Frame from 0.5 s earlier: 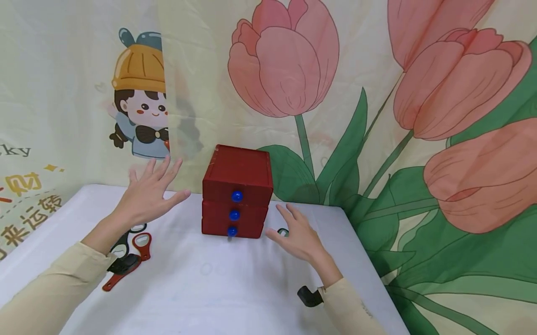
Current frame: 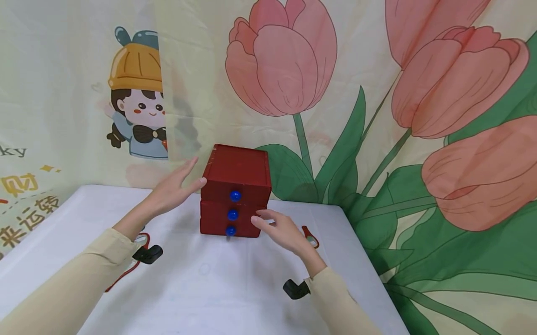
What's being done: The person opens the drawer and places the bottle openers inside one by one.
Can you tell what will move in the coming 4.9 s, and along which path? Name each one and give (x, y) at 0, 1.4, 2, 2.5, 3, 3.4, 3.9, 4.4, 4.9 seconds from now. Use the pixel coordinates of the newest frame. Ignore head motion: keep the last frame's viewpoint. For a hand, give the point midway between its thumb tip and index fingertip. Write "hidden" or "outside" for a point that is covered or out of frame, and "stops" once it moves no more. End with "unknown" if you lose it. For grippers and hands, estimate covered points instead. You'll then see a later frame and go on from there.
left hand: (199, 168) (207, 163) stops
right hand: (252, 217) (229, 198) (228, 196) (229, 196) (230, 196) (229, 197) (229, 203) (228, 207) (227, 212)

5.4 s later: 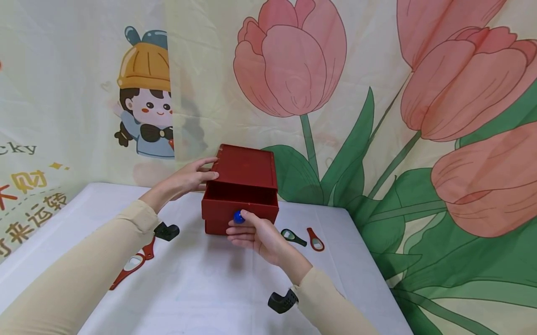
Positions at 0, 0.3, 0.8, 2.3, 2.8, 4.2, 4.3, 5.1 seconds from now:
right hand: (233, 219) (233, 222) (232, 227) (229, 235) (259, 243) (295, 231) (294, 232) (289, 237)

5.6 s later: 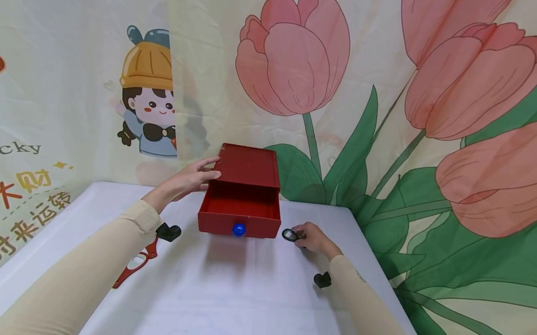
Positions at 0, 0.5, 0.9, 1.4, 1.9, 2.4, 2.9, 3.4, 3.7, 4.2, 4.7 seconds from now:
dark green bottle opener: (293, 235) (292, 236) (300, 220) (299, 199) (280, 190) (256, 190) (238, 196) (227, 205) (222, 207) stops
right hand: (291, 239) (292, 238) (299, 222) (299, 201) (279, 191) (255, 190) (239, 196) (227, 204) (222, 208) (217, 210) (227, 200)

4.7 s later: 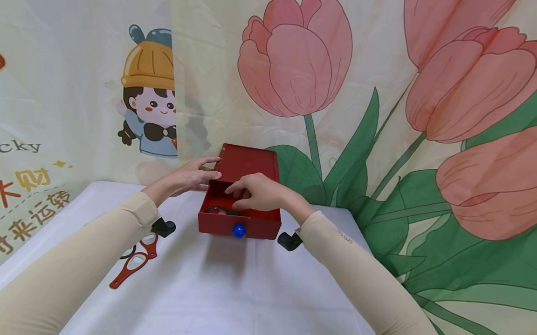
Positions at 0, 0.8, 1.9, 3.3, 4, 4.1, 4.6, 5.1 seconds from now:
red bottle opener: (318, 240) (318, 240) (318, 240) (315, 238) (311, 240) (311, 239) (311, 228) (312, 223)
right hand: (228, 201) (293, 188) (315, 214) (313, 240) (308, 243) (308, 242) (309, 231) (309, 226)

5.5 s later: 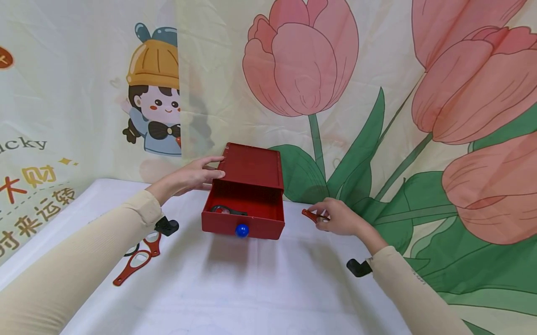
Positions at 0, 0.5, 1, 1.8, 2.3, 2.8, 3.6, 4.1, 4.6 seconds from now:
red bottle opener: (314, 217) (312, 206) (299, 198) (273, 193) (257, 202) (252, 210) (254, 213) stops
right hand: (311, 219) (310, 208) (298, 200) (268, 196) (254, 203) (251, 211) (250, 212) (272, 196) (293, 202)

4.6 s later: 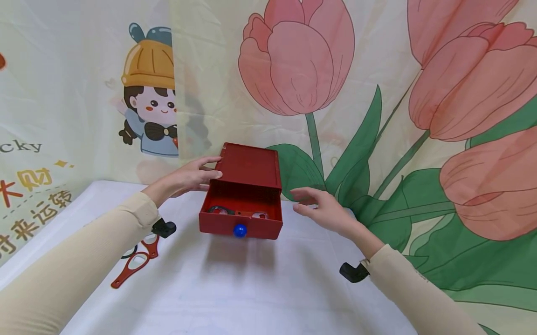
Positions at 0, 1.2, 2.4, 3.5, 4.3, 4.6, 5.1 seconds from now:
red top drawer with blue knob: (241, 214) (241, 214) (241, 214) (242, 210) (244, 205) (244, 203) (244, 200)
right hand: (290, 202) (273, 244) (234, 232) (234, 225) (237, 216) (237, 213) (237, 208)

